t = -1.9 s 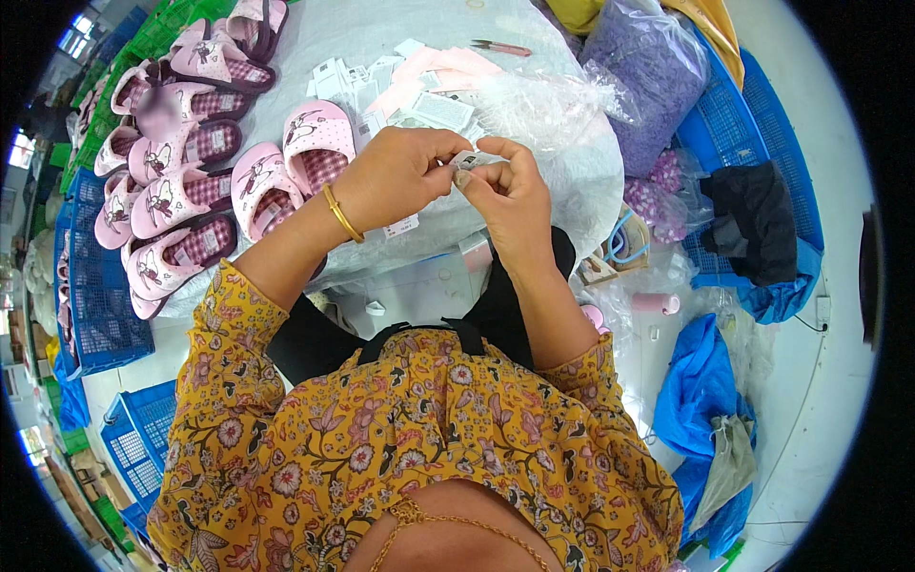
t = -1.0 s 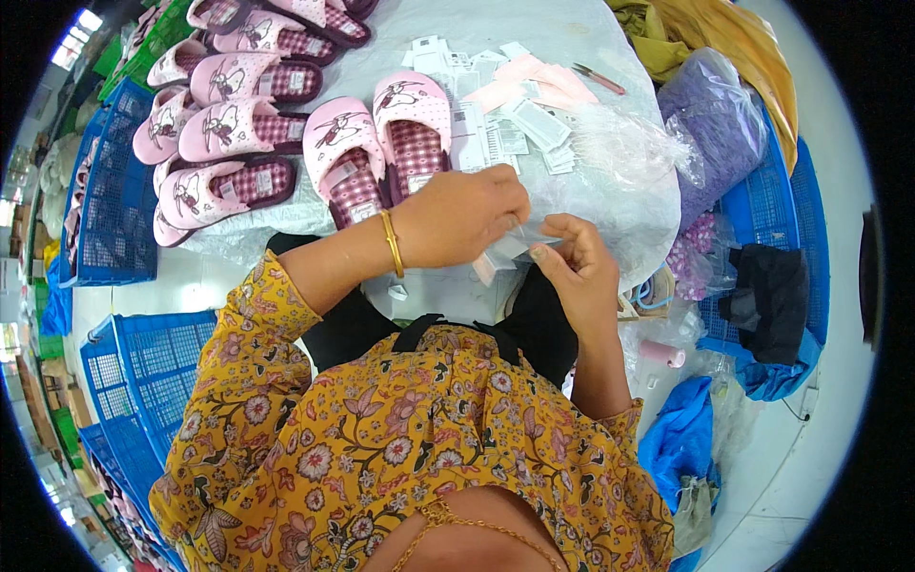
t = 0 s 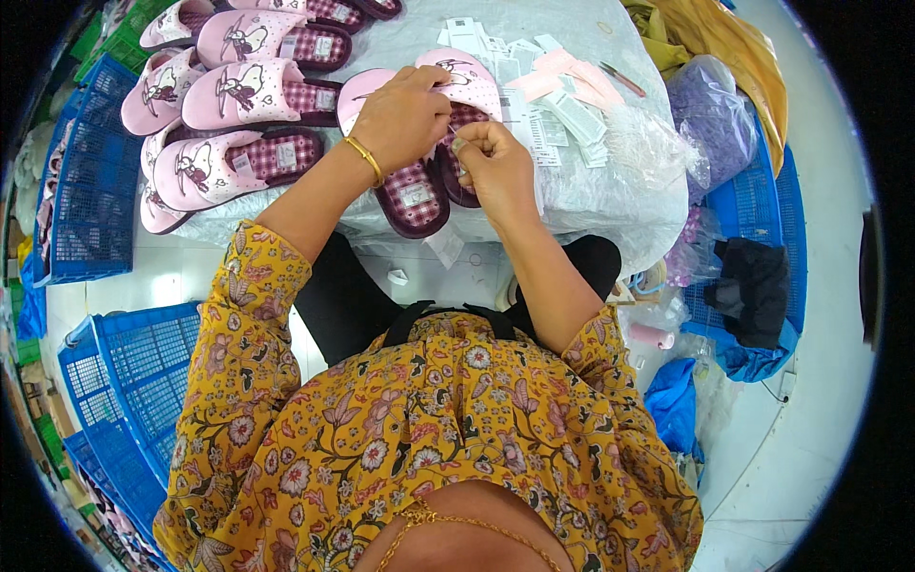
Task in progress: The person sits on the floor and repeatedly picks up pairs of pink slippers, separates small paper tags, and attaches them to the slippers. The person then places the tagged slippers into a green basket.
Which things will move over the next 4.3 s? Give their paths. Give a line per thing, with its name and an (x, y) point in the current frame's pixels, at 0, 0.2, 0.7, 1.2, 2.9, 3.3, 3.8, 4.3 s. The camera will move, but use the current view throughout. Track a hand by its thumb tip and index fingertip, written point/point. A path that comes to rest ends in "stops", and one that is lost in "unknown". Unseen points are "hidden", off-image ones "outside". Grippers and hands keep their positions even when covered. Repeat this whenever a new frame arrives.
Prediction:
bunch of pink and white tags on a string: (446, 246) (441, 248) (447, 244) (450, 240) (434, 245) (435, 244) (439, 244) (475, 237)
left hand: (441, 118)/(440, 117) (429, 122)/(439, 120) (430, 128)/(447, 124) (436, 124)/(442, 118) (406, 151)/(419, 138) (410, 135)/(424, 126) (409, 114)/(411, 101) (410, 118)/(408, 109)
right hand: (457, 146)/(459, 139) (454, 151)/(463, 135) (451, 153)/(463, 134) (449, 143)/(463, 130) (435, 159)/(439, 137) (436, 155)/(445, 136) (456, 232)/(478, 215) (482, 223)/(492, 206)

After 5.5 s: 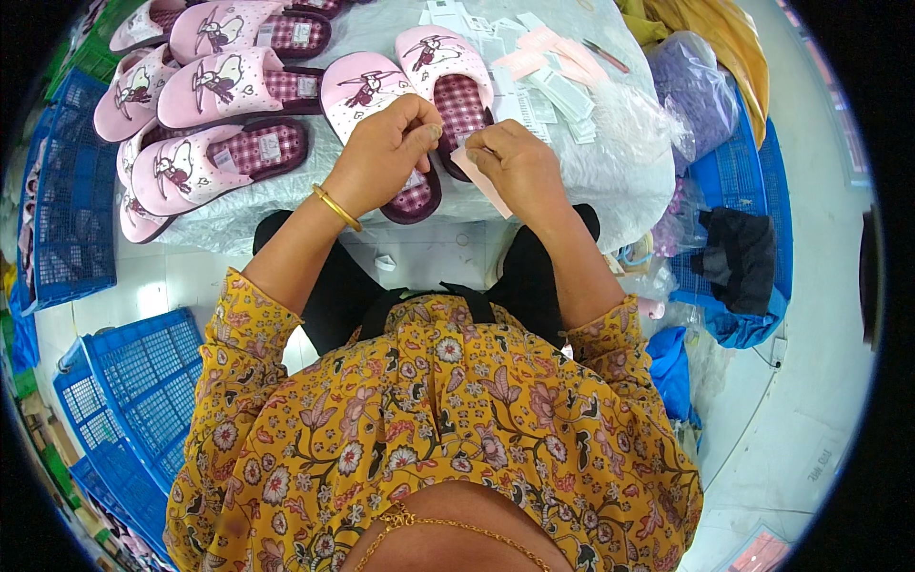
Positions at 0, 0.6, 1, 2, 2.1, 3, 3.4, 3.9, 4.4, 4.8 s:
pink slipper: (377, 129) (377, 129) (377, 129) (377, 129) (377, 129) (384, 133) (438, 5) outside hidden hidden
pink slipper: (452, 96) (452, 96) (452, 96) (452, 96) (452, 96) (450, 84) outside hidden hidden hidden
left hand: (433, 131)/(435, 131) (438, 138)/(438, 138) (448, 137)/(449, 140) (448, 143)/(446, 137) (449, 146)/(447, 139) (347, 126)/(341, 118) (349, 144)/(343, 133) (354, 149)/(348, 136) (356, 152)/(350, 137) (361, 157)/(354, 141)
right hand: (474, 153)/(477, 148) (472, 156)/(476, 152) (474, 143)/(478, 136) (469, 145)/(471, 139) (469, 145)/(470, 139) (416, 120)/(422, 82) outside outside outside outside

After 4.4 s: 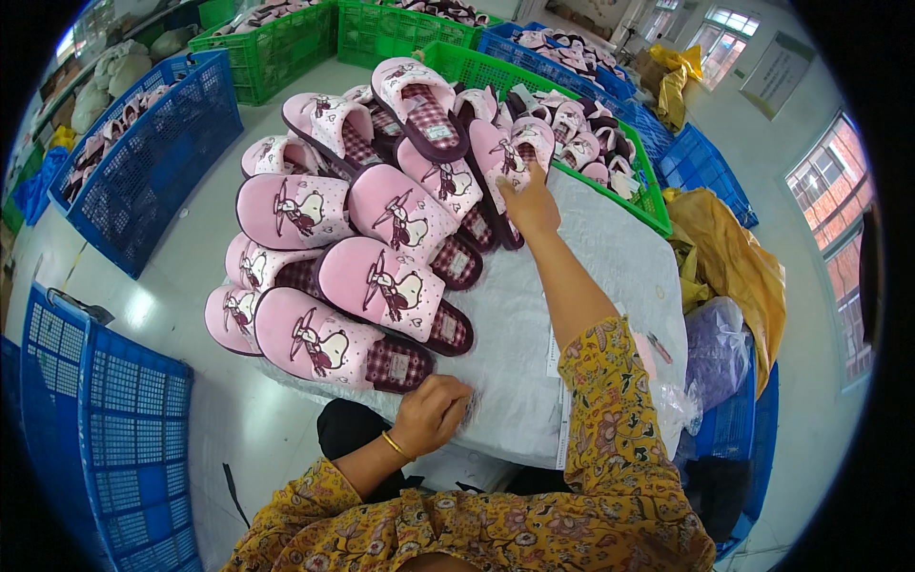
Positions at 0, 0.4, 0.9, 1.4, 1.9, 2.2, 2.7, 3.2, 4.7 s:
pink slipper: (420, 107) (420, 107) (455, 134) (496, 364) (490, 371) stops
pink slipper: (497, 177) (505, 113) (513, 116) (554, 352) (540, 383) stops
pink paper tag: hidden hidden hidden hidden hidden hidden (595, 339) (585, 340) (630, 401)
left hand: (462, 399)/(467, 388) (464, 404)/(468, 393) (465, 402)/(468, 391) (477, 379)/(462, 341) (454, 389)/(449, 357) (451, 394)/(448, 365) (450, 404)/(448, 376) (436, 417)/(431, 389) (640, 401)/(633, 394)
right hand: (501, 180)/(534, 167) (506, 106)/(517, 90) (497, 126)/(504, 96) (526, 368)/(548, 339) (606, 517)/(586, 477) (635, 432)/(633, 429) (591, 352)/(607, 341) (594, 346)/(599, 326) (635, 444)/(639, 436)

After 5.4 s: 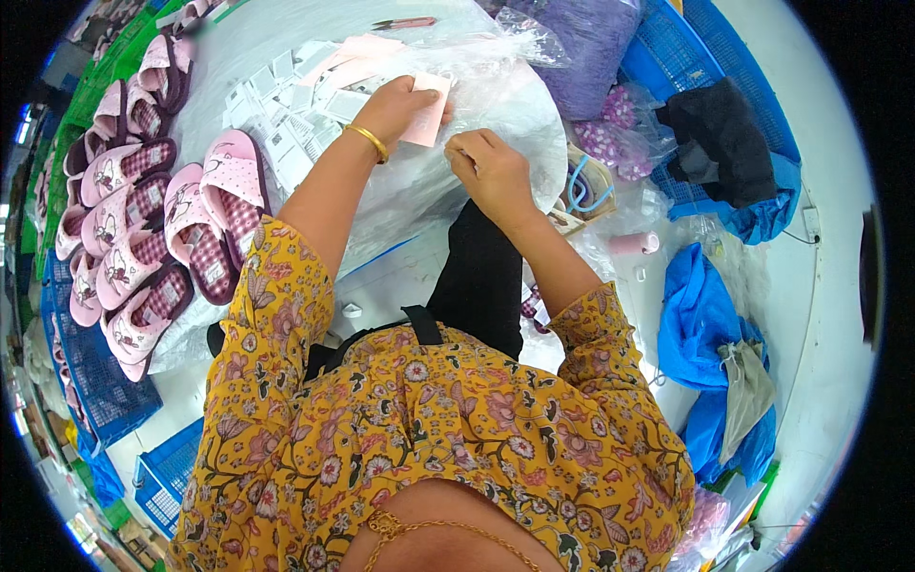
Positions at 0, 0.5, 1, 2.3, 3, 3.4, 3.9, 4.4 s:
pink paper tag: (425, 110) (431, 112) (431, 109) (385, 201) (402, 222) (393, 200) (387, 195) (397, 202)
thin plastic tag fastener: (449, 154) (415, 228) (567, 196) (446, 235) (441, 229) (447, 273) stops
left hand: (437, 91)/(438, 92) (437, 96)/(437, 94) (436, 92)/(433, 93) (374, 180)/(393, 177) (403, 206)/(413, 199) (380, 195)/(390, 187) (368, 190)/(376, 178) (379, 201)/(393, 188)
right hand: (452, 152)/(455, 147) (417, 228)/(425, 218) (573, 201)/(564, 196) (465, 239)/(464, 231) (445, 229)/(442, 216) (440, 242)/(437, 227) (421, 244)/(423, 223) (428, 241)/(429, 231)

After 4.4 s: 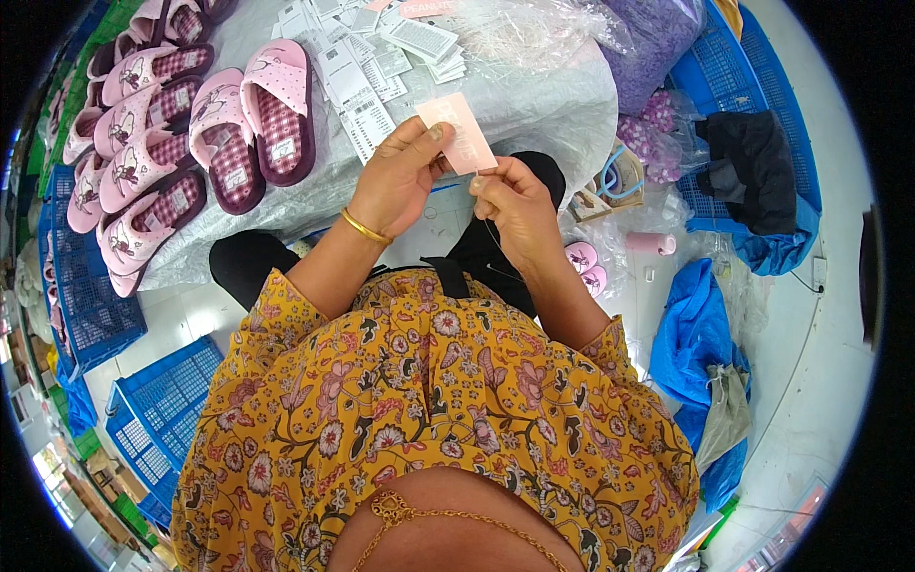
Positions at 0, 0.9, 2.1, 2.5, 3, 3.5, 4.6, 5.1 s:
pink paper tag: (456, 133) (432, 245) hidden hidden (422, 236) hidden (424, 210) hidden
thin plastic tag fastener: (485, 217) (479, 244) (406, 142) (460, 172) (468, 191) (448, 195) (451, 163) (452, 144)
long white barcode tag: (366, 122) (366, 122) (367, 117) (396, 129) (360, 140) (384, 196) (392, 198) (417, 214)
left hand: (438, 128)/(453, 119) (456, 215)/(444, 210) (381, 167)/(368, 128) (370, 138)/(359, 127) (366, 148)/(365, 147) (388, 195)/(391, 187) (387, 179)/(390, 179) (417, 198)/(418, 198)
right hand: (476, 181)/(477, 173) (462, 225)/(465, 217) (403, 135)/(410, 142) (444, 167)/(441, 176) (427, 186)/(432, 163) (397, 206)/(396, 152) (457, 155)/(438, 154) (447, 157)/(440, 131)

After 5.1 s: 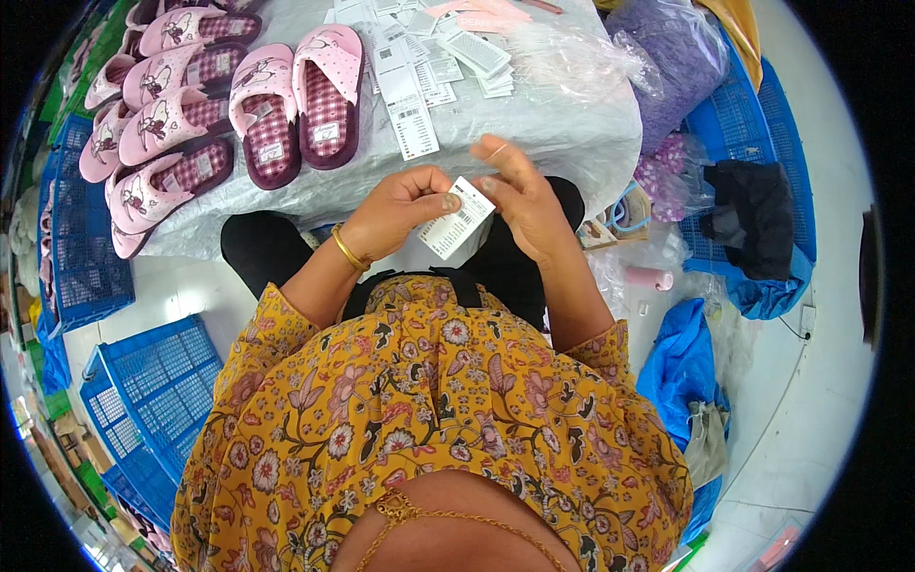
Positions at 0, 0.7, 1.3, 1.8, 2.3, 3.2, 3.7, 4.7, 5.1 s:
thin plastic tag fastener: (493, 157) (492, 182) (477, 205) (470, 201) (459, 193) (486, 195) (520, 113) (464, 137) (467, 150)
long white barcode tag: (456, 217) (446, 190) (464, 182) (447, 207) (441, 217) (472, 211) (506, 186) (465, 196) (465, 206)
small grey-white paper tag: (476, 51) (476, 51) (476, 51) (476, 51) (476, 51) (472, 54) (487, 95) (457, 127) (446, 167)
left hand: (456, 202)/(455, 203) (442, 179)/(441, 173) (447, 190)/(449, 182) (452, 204)/(452, 195) (444, 191)/(440, 190) (435, 50)/(456, 34) (438, 86)/(470, 60) (453, 136)/(447, 133) (454, 155)/(457, 143)
right hand: (489, 168)/(482, 143) (491, 188)/(490, 155) (471, 194)/(478, 172) (472, 205)/(477, 195) (471, 219)/(476, 200) (487, 193)/(485, 188) (526, 113)/(526, 107) (465, 145)/(482, 118) (471, 154)/(476, 142)

